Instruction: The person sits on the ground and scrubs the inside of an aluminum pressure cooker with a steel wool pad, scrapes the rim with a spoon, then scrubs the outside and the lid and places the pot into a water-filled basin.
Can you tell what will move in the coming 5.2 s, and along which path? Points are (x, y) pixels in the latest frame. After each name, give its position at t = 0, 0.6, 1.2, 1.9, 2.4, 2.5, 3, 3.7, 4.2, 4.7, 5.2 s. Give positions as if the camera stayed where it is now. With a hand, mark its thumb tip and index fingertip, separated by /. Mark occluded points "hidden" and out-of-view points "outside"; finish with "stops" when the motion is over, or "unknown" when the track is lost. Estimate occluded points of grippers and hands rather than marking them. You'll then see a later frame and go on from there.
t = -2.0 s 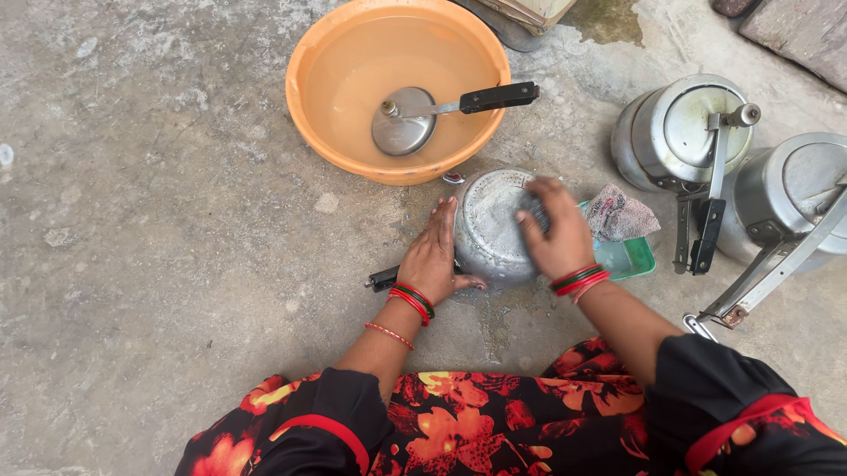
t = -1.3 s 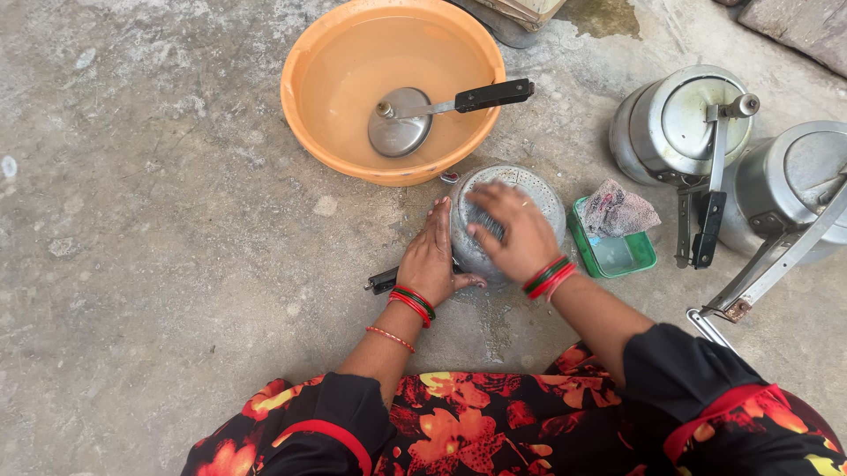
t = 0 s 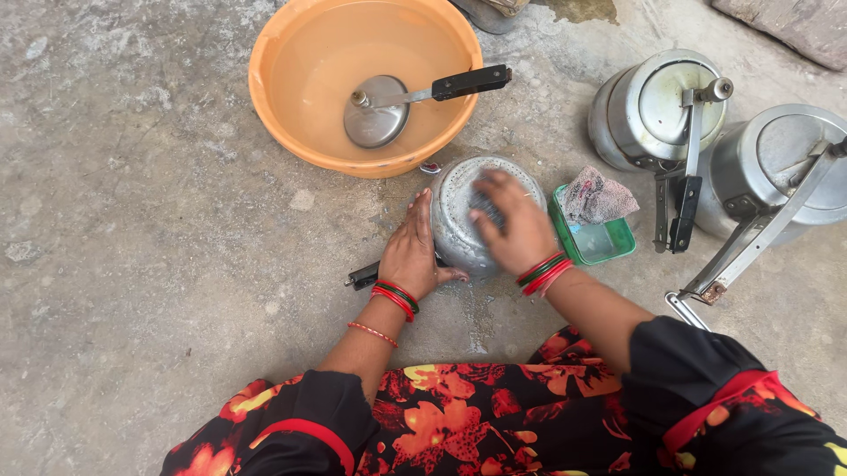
small aluminum pressure cooker pot: (484, 216) (492, 194) (487, 198) (487, 197) (485, 197) (496, 196) (498, 200) stops
steel wool pad: (487, 209) (456, 218) (485, 169) (495, 151) (489, 137) (453, 163) (458, 168) (498, 145) (529, 173) (547, 166) (541, 163)
left hand: (463, 283)/(420, 190) (464, 253)/(428, 173) (470, 260)/(428, 175) (470, 259)/(427, 177) (467, 258)/(424, 178) (467, 260)/(426, 178) (470, 265)/(427, 180) stops
right hand: (474, 214)/(476, 185) (455, 220)/(452, 191) (474, 176)/(477, 151) (481, 151)/(489, 131) (479, 133)/(490, 125) (452, 165)/(464, 144) (454, 171)/(461, 150) (482, 151)/(486, 141) (515, 181)/(523, 154) (525, 165)/(533, 146) (517, 161)/(522, 144)

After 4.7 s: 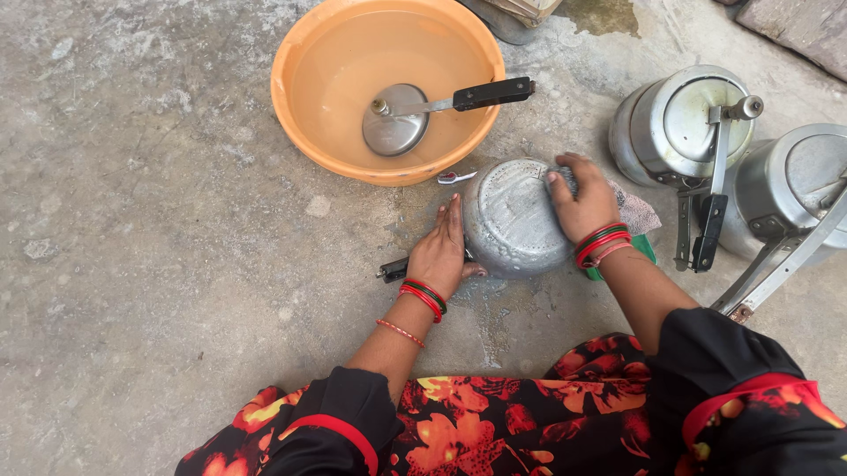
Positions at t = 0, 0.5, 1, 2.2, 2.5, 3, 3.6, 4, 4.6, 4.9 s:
steel wool pad: (564, 178) (558, 175) (558, 171) (490, 235) (559, 182) (558, 178) (521, 194) (543, 181) (505, 214) (542, 191)
left hand: (483, 277)/(448, 193) (480, 274)/(445, 193) (482, 276)/(444, 194) (479, 275)/(448, 194) (480, 273)/(446, 194) (480, 275)/(444, 195) (479, 275)/(443, 196) (479, 276)/(444, 195) (478, 272)/(444, 194) (460, 255)/(446, 202)
right hand: (542, 177)/(550, 157) (534, 172)/(539, 156) (535, 169)/(537, 152) (486, 235)/(486, 204) (543, 179)/(551, 159) (543, 170)/(548, 152) (510, 197)/(512, 170) (531, 181)/(535, 157) (494, 220)/(498, 192) (519, 194)/(524, 171)

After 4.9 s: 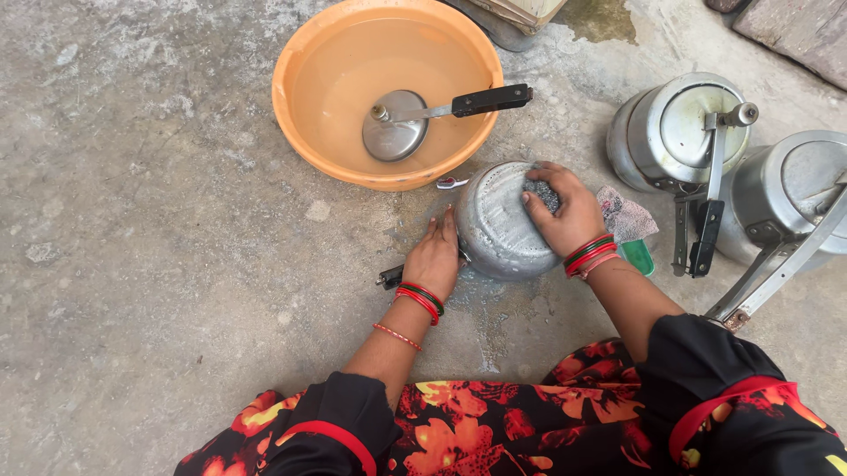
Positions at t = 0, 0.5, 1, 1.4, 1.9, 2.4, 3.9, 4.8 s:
small aluminum pressure cooker pot: (511, 221) (512, 223) (558, 170) (358, 64) (323, 81) (346, 82) stops
small pressure cooker lid with black handle: (396, 126) (396, 126) (396, 126) (396, 126) (393, 121) (428, 104) (514, 213) (502, 204)
steel wool pad: (541, 196) (547, 195) (675, 129) hidden hidden hidden hidden (617, 268)
white and red toothbrush: (453, 182) (453, 182) (453, 182) (453, 182) (453, 182) (453, 182) (579, 229) (504, 230)
left hand: (460, 260)/(446, 207) (452, 268)/(437, 250) (496, 247)/(471, 225) (407, 172)/(389, 168) (375, 171)/(358, 158) (368, 166)/(337, 131) (494, 261)/(491, 250) (465, 272)/(448, 258)
right hand: (518, 199)/(523, 176) (528, 193)/(537, 172) (646, 117)/(648, 107) (585, 216)/(588, 201) (468, 130)/(481, 102) (542, 142)/(537, 128) (595, 243)/(594, 240) (514, 243)/(515, 247)

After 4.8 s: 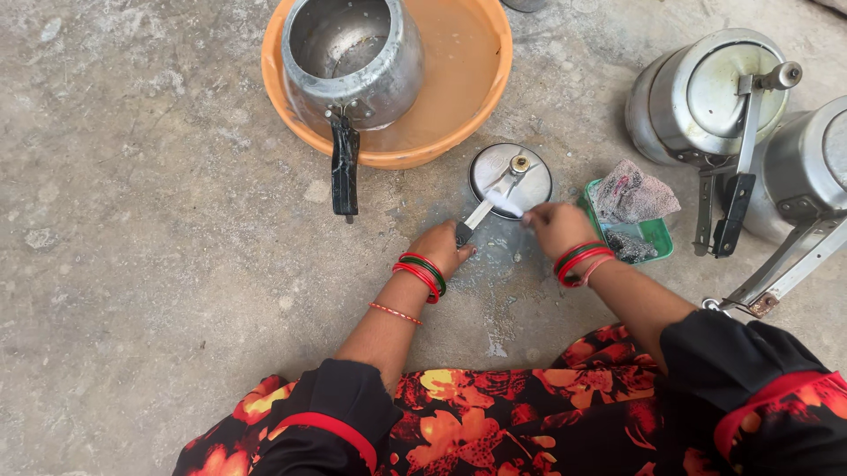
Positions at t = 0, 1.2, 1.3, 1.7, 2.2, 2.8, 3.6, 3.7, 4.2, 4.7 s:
white and red toothbrush: (513, 208) (514, 201) (530, 187) (524, 181) (519, 184) (522, 195) (513, 208) (525, 205) (526, 205) (581, 165)
left hand: (472, 251)/(455, 237) (469, 250)/(453, 238) (469, 248)/(455, 237) (470, 252)/(456, 241) (464, 252)/(452, 236) (461, 255)/(450, 234) (466, 255)/(453, 239) (460, 254)/(449, 235) (461, 252)/(444, 233) (452, 226)/(452, 222)
right hand: (524, 221)/(525, 225) (526, 212)/(522, 214) (531, 206)/(537, 210) (537, 199)/(542, 196) (530, 197)/(537, 200) (520, 182)/(510, 209) (517, 213)/(516, 233) (531, 210)/(536, 223) (540, 207)/(550, 209) (600, 170)/(599, 165)

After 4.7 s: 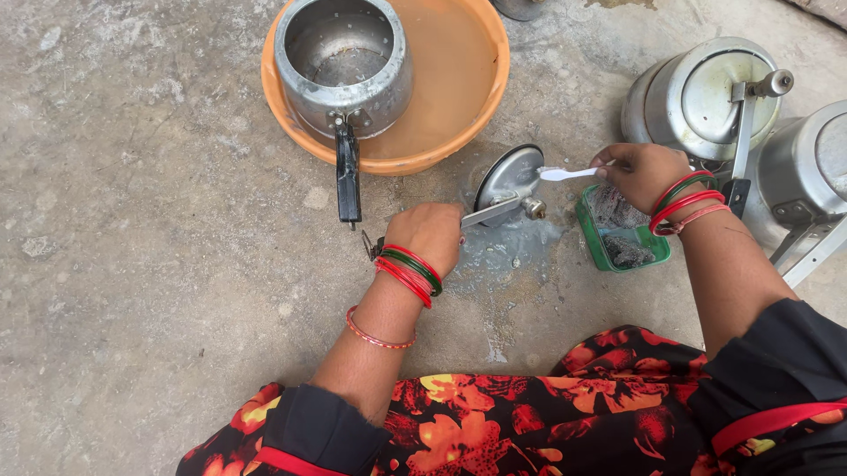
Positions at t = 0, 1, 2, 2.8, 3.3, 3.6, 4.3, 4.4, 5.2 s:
white and red toothbrush: (578, 172) (553, 192) (549, 189) (534, 165) (569, 153) (537, 155) (527, 156) (533, 158) (554, 152)
left hand: (450, 232)/(451, 228) (453, 226)/(466, 224) (459, 230)/(473, 222) (455, 224)/(470, 211) (451, 230)/(469, 213) (448, 231)/(468, 209) (440, 233)/(462, 209) (439, 232)/(462, 208) (436, 221)/(459, 204)
right hand: (597, 176)/(595, 170) (560, 191)/(570, 189) (565, 185)/(583, 179) (546, 157)/(561, 157) (577, 156)/(593, 162) (557, 161)/(570, 165) (549, 163)/(563, 165) (551, 160)/(567, 163) (562, 153)/(583, 164)

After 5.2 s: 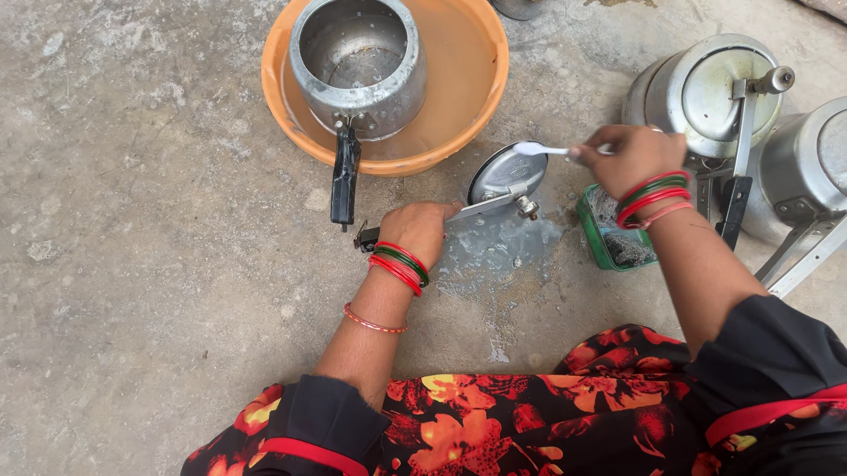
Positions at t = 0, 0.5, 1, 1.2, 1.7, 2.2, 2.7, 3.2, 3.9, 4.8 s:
small pressure cooker lid with black handle: (508, 180) (504, 177) (517, 186) (525, 184) (525, 188) (519, 187) (505, 184) (496, 182) (513, 190) (506, 189)
white and red toothbrush: (555, 151) (551, 154) (527, 196) (522, 201) (553, 192) (525, 212) (558, 180) (564, 175) (564, 186) (546, 196)
left hand: (438, 222)/(460, 205) (438, 228)/(461, 205) (450, 220)/(465, 213) (461, 223)/(473, 218) (455, 227)/(475, 217) (450, 237)/(475, 220) (441, 236)/(461, 219) (434, 237)/(456, 218) (437, 228)/(466, 218) (438, 232)/(464, 219)
right hand: (563, 152)/(584, 163) (567, 159)/(585, 165) (538, 191)/(555, 187) (533, 200)/(552, 194) (559, 194)/(580, 191) (549, 206)/(563, 196) (564, 178)/(587, 171) (584, 173)/(606, 168) (595, 181)/(606, 179) (563, 178)/(580, 168)

